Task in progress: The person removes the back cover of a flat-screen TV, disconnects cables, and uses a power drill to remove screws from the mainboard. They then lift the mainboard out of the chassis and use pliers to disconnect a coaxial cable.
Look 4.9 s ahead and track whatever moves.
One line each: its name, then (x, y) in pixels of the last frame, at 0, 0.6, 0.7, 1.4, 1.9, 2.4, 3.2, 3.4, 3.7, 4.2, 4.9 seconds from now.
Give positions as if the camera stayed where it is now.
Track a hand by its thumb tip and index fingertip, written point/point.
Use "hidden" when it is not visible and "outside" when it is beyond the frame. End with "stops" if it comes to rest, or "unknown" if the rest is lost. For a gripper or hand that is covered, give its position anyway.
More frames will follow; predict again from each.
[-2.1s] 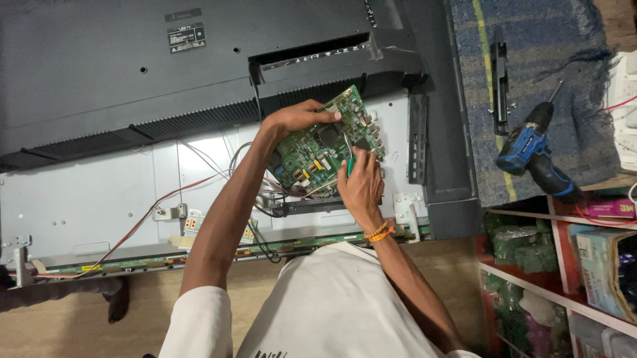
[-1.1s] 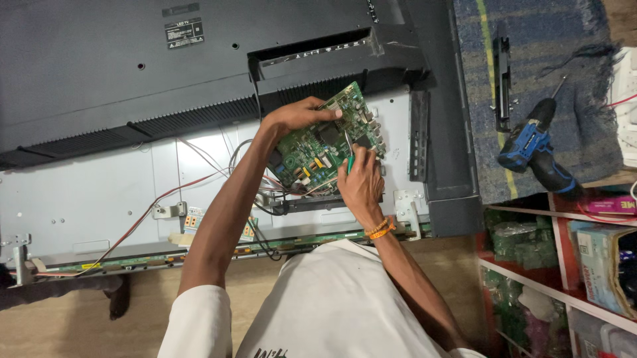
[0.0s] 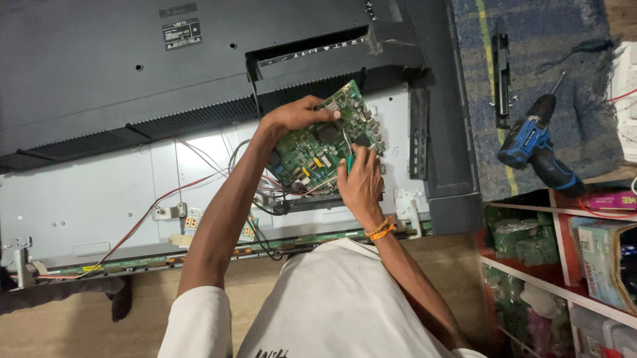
left hand: (339, 117)/(335, 123) (342, 116)/(340, 122) (342, 116)/(339, 122) (343, 111)/(345, 117) (324, 128)/(328, 131) (321, 135)/(338, 120) (320, 136)/(335, 116) (319, 137)/(330, 113) (322, 134)/(331, 115) (325, 136)/(339, 113) (326, 136)/(337, 117)
right hand: (344, 161)/(355, 147) (340, 161)/(354, 148) (341, 161)/(354, 149) (344, 163)/(356, 150) (342, 172)/(352, 154) (341, 168)/(352, 151) (343, 173)/(353, 154) (341, 172)/(354, 155) (340, 170)/(352, 156) (342, 170)/(350, 159) (335, 168)/(346, 167)

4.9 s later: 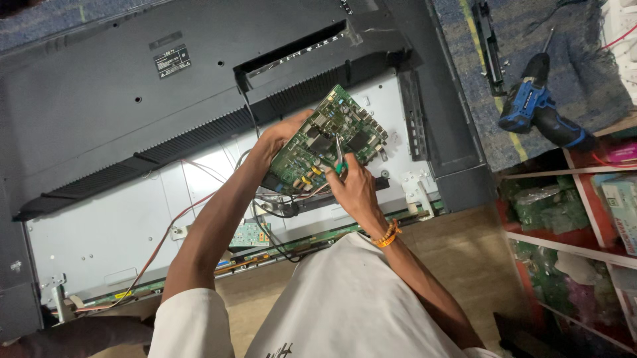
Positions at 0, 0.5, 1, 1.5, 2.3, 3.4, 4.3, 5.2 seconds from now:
green-handled pliers: (340, 160) (339, 160) (338, 161) (338, 161) (345, 160) (365, 173) (354, 161) (354, 161)
right hand: (329, 169)/(340, 167) (327, 169)/(340, 169) (326, 171)/(340, 164) (328, 170)/(341, 167) (334, 170)/(348, 163) (358, 179)/(355, 173) (348, 166)/(355, 155) (348, 164)/(357, 155)

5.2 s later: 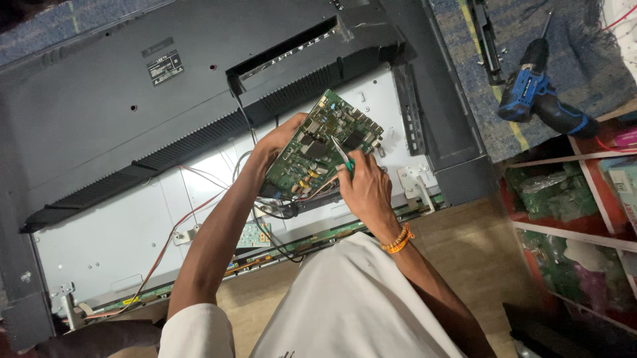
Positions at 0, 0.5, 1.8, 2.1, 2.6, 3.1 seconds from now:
right hand: (342, 166)/(351, 156) (345, 166)/(354, 166) (350, 155)/(356, 157) (353, 153)/(354, 153) (351, 159)/(354, 159) (349, 159)/(346, 161)

